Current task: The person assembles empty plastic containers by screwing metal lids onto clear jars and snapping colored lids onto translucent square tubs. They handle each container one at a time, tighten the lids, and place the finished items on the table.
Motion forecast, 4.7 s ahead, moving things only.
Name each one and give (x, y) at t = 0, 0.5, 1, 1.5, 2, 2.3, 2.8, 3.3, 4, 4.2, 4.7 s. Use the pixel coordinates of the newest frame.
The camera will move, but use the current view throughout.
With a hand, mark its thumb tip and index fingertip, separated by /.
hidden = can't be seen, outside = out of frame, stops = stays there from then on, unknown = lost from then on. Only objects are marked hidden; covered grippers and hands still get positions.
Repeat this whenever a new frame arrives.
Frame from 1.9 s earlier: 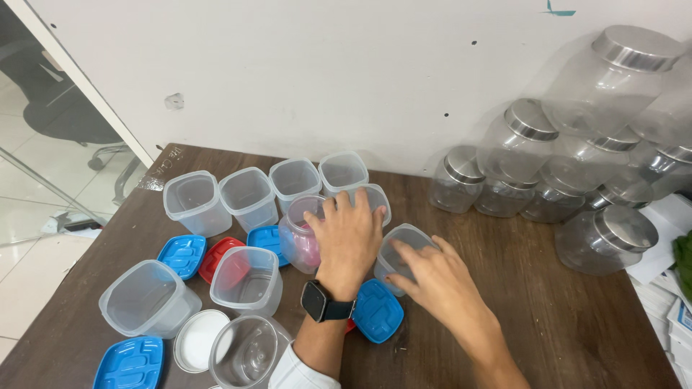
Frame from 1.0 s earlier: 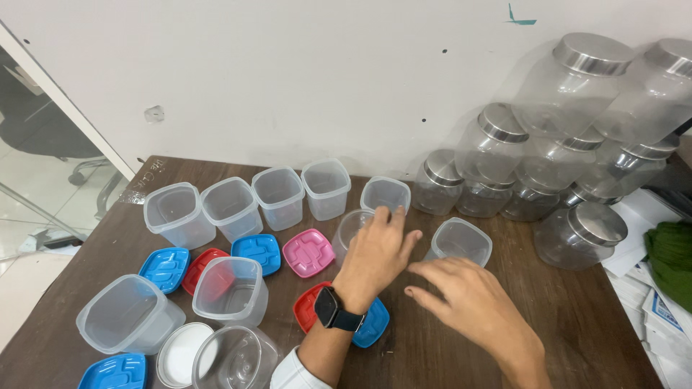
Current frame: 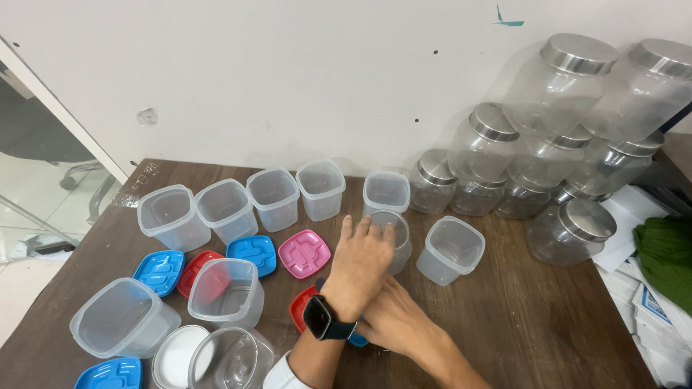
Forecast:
large clear plastic jar: (232, 360) (232, 360) (232, 360) (232, 360) (297, 318) (324, 292) (386, 235) (395, 224) (387, 223) (390, 223) (362, 199)
round metal lid with white lining: hidden hidden hidden hidden hidden hidden hidden hidden (255, 370) (284, 368) (407, 278)
blue square plastic lid: (358, 337) (376, 346) (429, 327) stops
stacked red plastic lids: (306, 310) (345, 338) (367, 329) (394, 317) stops
left hand: (379, 252)/(387, 220) (377, 258)/(389, 226) (415, 263)/(407, 223) (434, 287)/(425, 239) (428, 265)/(421, 221) (423, 262)/(409, 215) (415, 275)/(398, 233) (427, 259)/(405, 220) (419, 251)/(396, 209) (421, 250)/(399, 207) (392, 212)/(361, 171)
right hand: (353, 322)/(345, 291) (365, 335)/(359, 310) (343, 330)/(331, 300) (271, 382)/(244, 354) (335, 318)/(323, 280) (390, 301)/(386, 278) (450, 258)/(455, 242) (299, 367)/(276, 342) (303, 387)/(288, 357) (328, 384)/(318, 352) (427, 314)/(433, 278)

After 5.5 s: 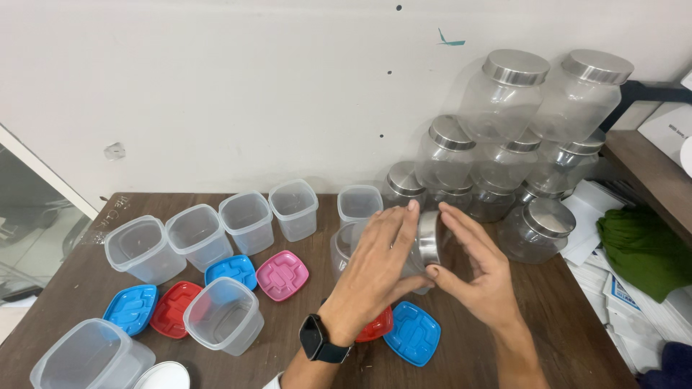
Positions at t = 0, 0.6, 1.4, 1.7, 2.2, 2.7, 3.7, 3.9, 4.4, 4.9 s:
large clear plastic jar: (402, 249) (421, 247) (458, 231) (446, 243) (445, 242) (451, 234) (446, 237) (433, 244) (437, 244) (458, 234)
round metal lid with white lining: (429, 240) (439, 239) (403, 220) (391, 229) (394, 224) (401, 214) (398, 217) (385, 226) (389, 225) (410, 211)
left hand: (428, 283)/(412, 202) (435, 283)/(433, 214) (413, 248)/(383, 185) (398, 235)/(389, 194) (340, 234)/(376, 218) (329, 200)/(348, 176) (327, 200)/(351, 183) (348, 205)/(369, 183) (343, 202)/(367, 189) (342, 207)/(365, 180)
right hand: (429, 271)/(442, 214) (444, 275)/(458, 208) (466, 268)/(501, 194) (440, 299)/(491, 226) (440, 286)/(487, 207) (437, 283)/(496, 216) (433, 285)/(485, 231) (424, 290)/(466, 239) (426, 290)/(473, 246) (435, 279)/(498, 231)

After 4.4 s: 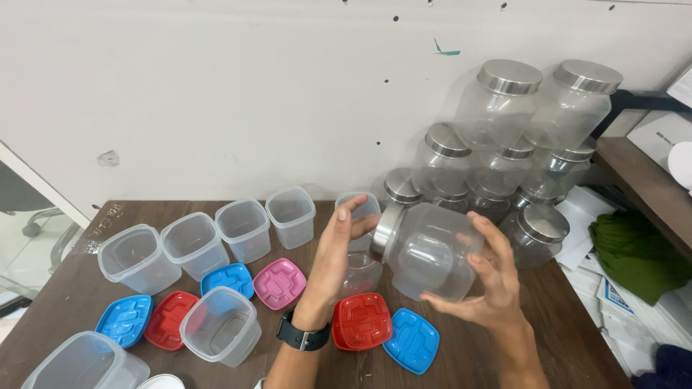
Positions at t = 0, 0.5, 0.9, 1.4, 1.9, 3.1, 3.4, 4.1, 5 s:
large clear plastic jar: (435, 252) (454, 241) (437, 248) (416, 260) (406, 244) (590, 223) (590, 215) (627, 34) (588, 34)
round metal lid with white lining: (386, 232) (407, 219) (395, 223) (374, 235) (358, 235) (632, 203) (630, 197) outside outside
left hand: (341, 210)/(364, 196) (339, 216)/(362, 188) (351, 217)/(366, 199) (373, 220)/(381, 204) (371, 224)/(362, 202) (401, 270)/(383, 237) stops
right hand: (423, 297)/(470, 253) (432, 286)/(494, 238) (421, 286)/(462, 270) (397, 300)/(442, 266) (391, 284)/(442, 233) (555, 235)/(624, 246) (550, 234)/(622, 237) (578, 75)/(665, 38) (546, 68)/(611, 62)

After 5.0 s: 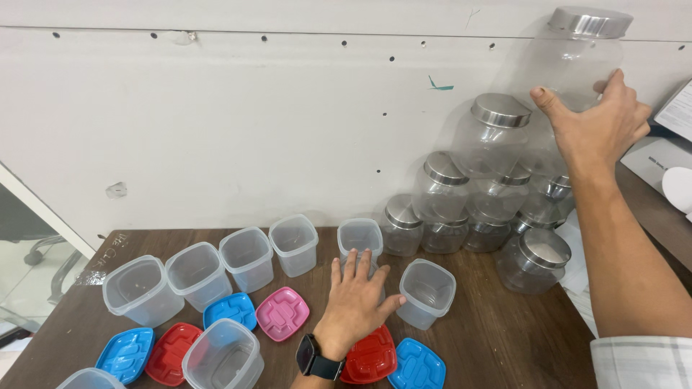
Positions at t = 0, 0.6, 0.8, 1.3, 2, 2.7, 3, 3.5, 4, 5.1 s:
clear jar with metal lid: (532, 260) (532, 260) (532, 260) (533, 261) (571, 254) outside outside outside outside outside
right hand: (535, 103)/(596, 97) (615, 154)/(657, 139) (610, 234)/(642, 226) (502, 272)/(583, 277) (559, 270)/(616, 280) outside outside outside outside outside

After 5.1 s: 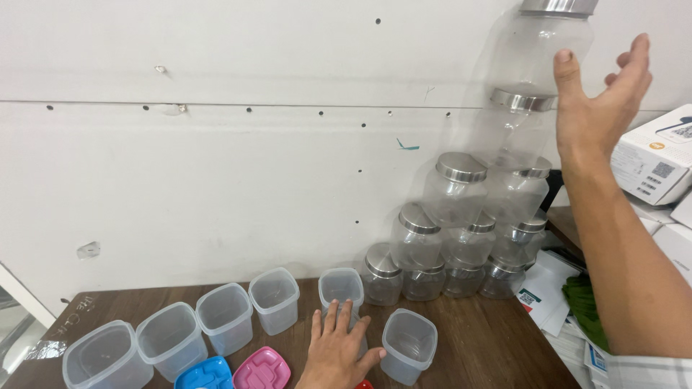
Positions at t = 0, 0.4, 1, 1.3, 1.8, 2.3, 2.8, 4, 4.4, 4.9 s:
translucent square tub: (408, 345) (408, 345) (408, 345) (408, 342) (402, 341) (427, 318) (435, 306) (405, 316) (414, 320) (416, 320)
blue square plastic lid: outside outside outside outside outside outside (420, 381) (361, 300) (389, 310) (392, 313)
left hand: (382, 354)/(363, 318) (379, 351)/(361, 316) (368, 351)/(362, 309) (397, 370)/(400, 331) (380, 360)/(380, 316) outside (403, 362)/(406, 351) (345, 302)/(343, 293) (399, 338)/(394, 314) (396, 333)/(390, 303)
right hand: (564, 71)/(643, 42) (580, 215)/(612, 198) (413, 336)/(424, 303) (414, 340)/(424, 317) (428, 336)/(431, 320) (452, 314)/(453, 300) (462, 312)/(465, 292) (402, 349)/(430, 287) (406, 352)/(426, 289) (410, 355)/(420, 291)

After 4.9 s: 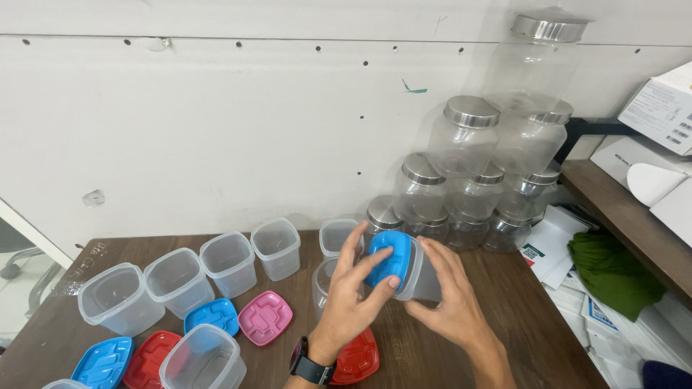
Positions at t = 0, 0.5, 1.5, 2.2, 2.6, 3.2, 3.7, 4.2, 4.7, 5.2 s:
translucent square tub: (416, 270) (413, 272) (411, 290) (409, 291) (408, 291) (408, 290) (404, 285) (425, 256) (424, 269) (419, 271)
blue square plastic lid: (388, 260) (385, 265) (372, 287) (372, 288) (370, 288) (372, 287) (376, 279) (434, 237) (430, 254) (432, 253)
left hand: (395, 282)/(390, 252) (400, 298)/(385, 236) (390, 340)/(386, 252) (385, 339)/(388, 259) (385, 339)/(387, 259) (385, 339)/(388, 262) (392, 342)/(378, 243) (359, 294)/(348, 240) (347, 311)/(347, 270) (341, 302)/(335, 292)
right hand: (409, 304)/(423, 241) (406, 308)/(412, 242) (403, 327)/(405, 258) (401, 327)/(397, 268) (398, 328)/(393, 269) (397, 327)/(394, 271) (392, 322)/(403, 253) (415, 271)/(460, 234) (413, 290)/(472, 241) (393, 292)/(401, 250)

